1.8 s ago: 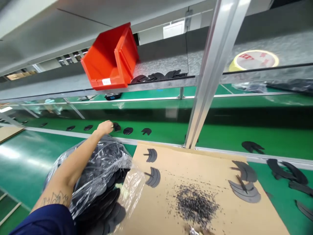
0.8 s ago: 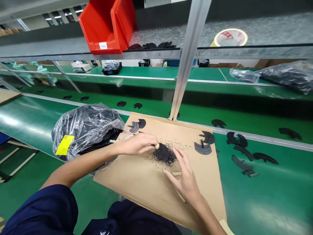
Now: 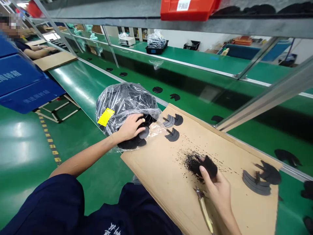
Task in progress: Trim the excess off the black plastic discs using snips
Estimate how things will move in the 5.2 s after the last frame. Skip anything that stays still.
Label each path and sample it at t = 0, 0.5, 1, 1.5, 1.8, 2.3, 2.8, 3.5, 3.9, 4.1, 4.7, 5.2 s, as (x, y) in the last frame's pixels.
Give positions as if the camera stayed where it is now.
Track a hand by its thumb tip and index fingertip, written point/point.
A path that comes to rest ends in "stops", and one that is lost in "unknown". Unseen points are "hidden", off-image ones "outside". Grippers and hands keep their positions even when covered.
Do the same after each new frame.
snips with pale yellow handles: (202, 204) (202, 204) (202, 204) (202, 204) (202, 204) (202, 204) (202, 204) (202, 204) (202, 204) (202, 204) (210, 205) (228, 205)
stack of black plastic disc pieces: (209, 166) (209, 170) (212, 172) (210, 173) (209, 174) (207, 173) (207, 175) (199, 175) (199, 176) (199, 178) (193, 167) (194, 170)
single black plastic disc: hidden hidden (175, 150) (193, 156) (201, 167) (201, 168) (203, 171) hidden hidden hidden hidden hidden
left hand: (145, 126)/(145, 120) (156, 138)/(158, 130) (168, 143)/(166, 142) (188, 151)/(195, 151) (195, 162)/(204, 168) (192, 160)/(204, 167) (194, 163)/(208, 168) (202, 180)/(206, 170) (202, 179)/(207, 173) (201, 181)/(206, 175) (200, 174)/(203, 167) (200, 179)/(203, 172)
right hand: (200, 164)/(200, 155) (202, 168)/(201, 159) (206, 169)/(204, 162) (207, 172)/(204, 165) (208, 174)/(203, 166) (206, 174)/(202, 168) (207, 173)/(203, 171) (201, 177)/(198, 175) (198, 178)/(195, 175) (198, 179)/(194, 175) (197, 199)/(207, 180) (225, 206)/(216, 189)

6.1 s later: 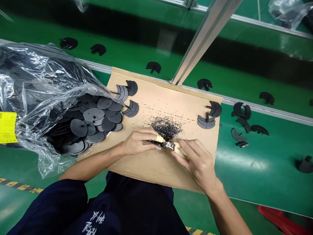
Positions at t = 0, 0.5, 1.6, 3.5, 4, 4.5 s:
snips with pale yellow handles: (176, 148) (180, 144) (181, 156) hidden (191, 131) (169, 154)
stack of black plastic disc pieces: (156, 143) (157, 141) (164, 155) (111, 47) stops
stack of black plastic disc pieces: (98, 49) (98, 49) (98, 49) (92, 37) (100, 21) (150, 158)
left hand: (162, 149)/(165, 142) (163, 146)/(164, 138) (161, 150)/(166, 147) (105, 40)/(101, 35) (96, 29)/(98, 26) (134, 139)/(136, 133)
right hand: (174, 150)/(173, 138) (180, 145)/(174, 137) (177, 150)/(175, 144) unknown

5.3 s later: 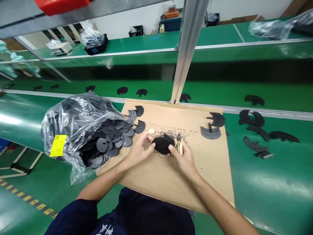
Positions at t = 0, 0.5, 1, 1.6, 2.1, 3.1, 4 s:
snips with pale yellow handles: (179, 146) (183, 144) (182, 145) (178, 152) stops
stack of black plastic disc pieces: (163, 144) (167, 140) (165, 138) (160, 141) (158, 143) (157, 143) (159, 143)
left hand: (155, 142)/(155, 133) (162, 138)/(161, 132) (163, 139)/(165, 134) (166, 148)/(168, 140) (166, 150)/(168, 142) (168, 156)/(168, 144) (168, 154)/(168, 145)
right hand: (168, 143)/(172, 144) (172, 142)/(175, 142) (171, 142)/(173, 142) (170, 148)/(169, 147) (169, 150)/(168, 150) (170, 150)/(169, 149) (172, 151)/(169, 147)

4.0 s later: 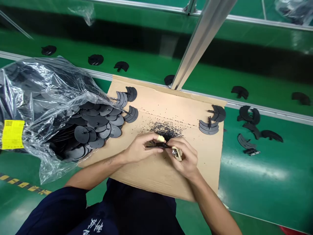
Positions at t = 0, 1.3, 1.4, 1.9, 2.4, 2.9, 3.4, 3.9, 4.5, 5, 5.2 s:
snips with pale yellow handles: (177, 153) (176, 144) (176, 143) (175, 151) (177, 148) (175, 149) (175, 145) (174, 144) (179, 142) stops
stack of black plastic disc pieces: (158, 146) (158, 141) (159, 142) (161, 143) (164, 146) (164, 148) (166, 150) (168, 151) (138, 62) (121, 59) (121, 59)
stack of black plastic disc pieces: (121, 66) (121, 66) (121, 66) (121, 66) (121, 66) (121, 66) (121, 66) (121, 66) (121, 66) (102, 56) (109, 48)
left hand: (165, 152)/(166, 141) (161, 145)/(163, 138) (162, 145)/(164, 139) (159, 142)/(160, 137) (160, 146)/(162, 141) (161, 150)/(163, 143) (160, 147)/(163, 142) (161, 148)/(167, 141) (143, 72)/(145, 70) (117, 65)/(113, 60) (119, 63)/(115, 58)
right hand: (169, 148)/(167, 145) (177, 140)/(172, 137) (177, 139)/(173, 136) (170, 145)/(167, 144) (176, 143)/(172, 140) (174, 142)/(170, 139) (178, 140)/(173, 137) (178, 140)/(173, 135) (181, 140)/(176, 132) stops

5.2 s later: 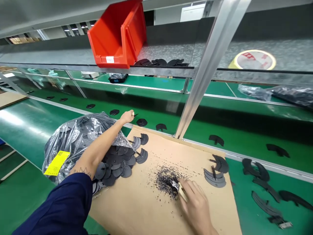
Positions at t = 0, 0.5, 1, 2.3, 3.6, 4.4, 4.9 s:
snips with pale yellow handles: (180, 189) (182, 194) (177, 200) (186, 193) (179, 204) (177, 195) (174, 197)
stack of black plastic disc pieces: (134, 115) (143, 121) (159, 199) (170, 187) (168, 191) (158, 183) (158, 185)
left hand: (136, 119)/(134, 116) (146, 123)/(146, 121) (143, 188)/(146, 186) (165, 184)/(167, 174) (168, 196)/(172, 186) (164, 192)/(164, 184) (165, 195)/(165, 189)
right hand: (182, 187)/(176, 178) (182, 189)/(176, 179) (168, 193)/(167, 190) (175, 185)/(177, 186) (170, 196)/(169, 194) (172, 192)/(169, 184) (173, 193)/(167, 183)

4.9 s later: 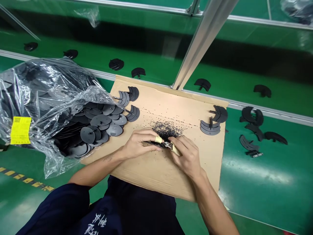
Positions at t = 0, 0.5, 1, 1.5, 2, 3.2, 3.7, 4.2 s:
snips with pale yellow handles: (173, 148) (173, 149) (177, 144) (175, 155) (177, 146) (182, 141) (179, 142) (176, 143)
stack of black plastic disc pieces: (156, 144) (155, 145) (157, 136) (164, 144) (164, 144) (163, 136) (148, 69) (139, 67)
stack of black plastic disc pieces: (138, 72) (138, 72) (138, 72) (138, 72) (138, 72) (138, 72) (138, 72) (128, 54)
left hand: (163, 148)/(164, 143) (163, 150)/(163, 144) (161, 139)/(161, 133) (155, 138)/(165, 137) (156, 140)/(165, 137) (154, 128)/(161, 124) (154, 63)/(153, 59) (134, 66)/(131, 64)
right hand: (171, 145)/(165, 137) (173, 144)/(166, 141) (172, 142)/(169, 137) (172, 149)/(168, 146) (177, 143)/(171, 137) (180, 139)/(176, 132) (180, 139)/(175, 134) (179, 141)/(173, 135)

